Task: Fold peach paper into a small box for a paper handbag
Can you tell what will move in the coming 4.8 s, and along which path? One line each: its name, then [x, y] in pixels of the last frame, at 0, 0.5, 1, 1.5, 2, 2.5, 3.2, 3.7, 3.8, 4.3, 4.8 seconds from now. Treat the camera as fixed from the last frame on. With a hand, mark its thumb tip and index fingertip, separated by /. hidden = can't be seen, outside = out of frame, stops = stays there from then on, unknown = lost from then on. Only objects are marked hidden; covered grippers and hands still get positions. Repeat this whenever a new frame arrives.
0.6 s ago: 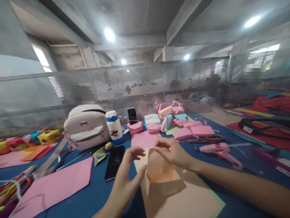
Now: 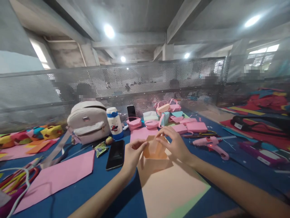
left hand: [149, 143]/[148, 143] [147, 148]/[148, 148] [149, 150]/[148, 150] [149, 152]/[149, 153] [147, 150]/[147, 150] stops
right hand: [157, 137]/[158, 139] [157, 143]/[158, 143] [155, 146]/[156, 148] [153, 148]/[152, 151] [151, 145]/[148, 144] [148, 145]/[148, 143] [150, 145]/[149, 142] [150, 145]/[149, 144] [150, 145]/[149, 145] [150, 143]/[149, 145] [152, 142]/[149, 144]

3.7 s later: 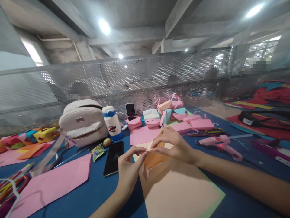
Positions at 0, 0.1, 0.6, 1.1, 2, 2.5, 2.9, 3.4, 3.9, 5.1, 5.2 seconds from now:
folded peach paper box: [155, 161] [154, 161] [155, 162] [155, 163] [156, 164] [157, 164] [159, 166] [159, 164] stops
right hand: [152, 150]/[151, 149] [152, 149]/[151, 149] [152, 147]/[151, 149] [155, 145]/[151, 148] [151, 149]/[150, 150] [150, 150]/[150, 151] [149, 147]/[152, 149] [151, 148]/[153, 148] [152, 140]/[156, 144] [151, 152]/[149, 149] [151, 150]/[150, 149]

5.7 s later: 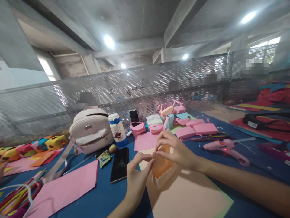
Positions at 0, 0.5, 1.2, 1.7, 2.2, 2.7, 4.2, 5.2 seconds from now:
folded peach paper box: [164, 168] [163, 166] [156, 162] [157, 164] [162, 167] [171, 168] [177, 179] [173, 173]
left hand: [154, 158]/[154, 162] [152, 156]/[152, 161] [143, 149]/[143, 153] [145, 149]/[144, 154] [147, 152]/[145, 144] [155, 159]/[153, 146] [162, 170]/[155, 163] [157, 158]/[156, 172]
right hand: [156, 152]/[156, 153] [154, 151]/[157, 153] [159, 148]/[156, 140] [159, 144]/[159, 145] [159, 142]/[161, 145] [161, 142]/[161, 142] [161, 169]/[162, 169] [158, 156]/[162, 158]

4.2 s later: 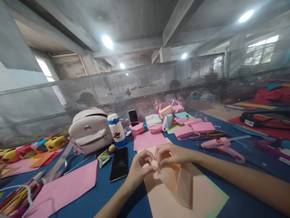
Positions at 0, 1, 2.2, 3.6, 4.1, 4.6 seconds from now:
folded peach paper box: [174, 177] [171, 171] [170, 173] [168, 177] [166, 173] [167, 173]
left hand: [160, 168]/[153, 162] [155, 157]/[154, 170] [155, 156]/[151, 165] [152, 154]/[149, 165] [151, 153]/[149, 166] [152, 155]/[149, 165]
right hand: [159, 167]/[160, 168] [156, 154]/[159, 156] [155, 158]/[157, 161] [154, 162]/[156, 163] [154, 156]/[159, 158] [154, 156]/[158, 158]

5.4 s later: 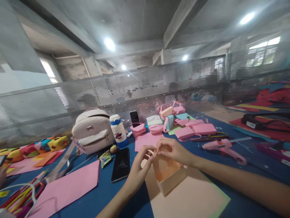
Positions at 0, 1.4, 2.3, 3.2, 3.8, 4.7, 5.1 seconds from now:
folded peach paper box: [168, 170] [178, 176] [176, 194] [170, 175] [169, 168] stops
left hand: [153, 155]/[156, 151] [168, 154]/[159, 153] [168, 167]/[162, 170] [162, 162]/[165, 164] [163, 162]/[165, 163] [162, 161]/[166, 163] [162, 160]/[165, 162]
right hand: [155, 153]/[157, 153] [165, 151]/[166, 153] [172, 167]/[171, 168] [170, 160]/[168, 163] [172, 162]/[167, 160] [173, 167]/[165, 165] [175, 170]/[165, 163]

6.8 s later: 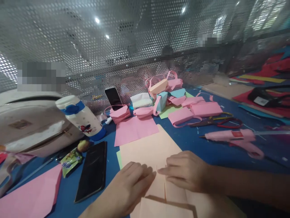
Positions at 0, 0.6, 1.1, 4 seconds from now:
folded peach paper box: [164, 195] [162, 187] [165, 198] hidden
left hand: [145, 182]/[159, 172] [141, 179]/[151, 176] [140, 184]/[155, 183] unknown
right hand: [168, 175]/[158, 171] [166, 171]/[155, 165] [164, 175]/[157, 168] unknown

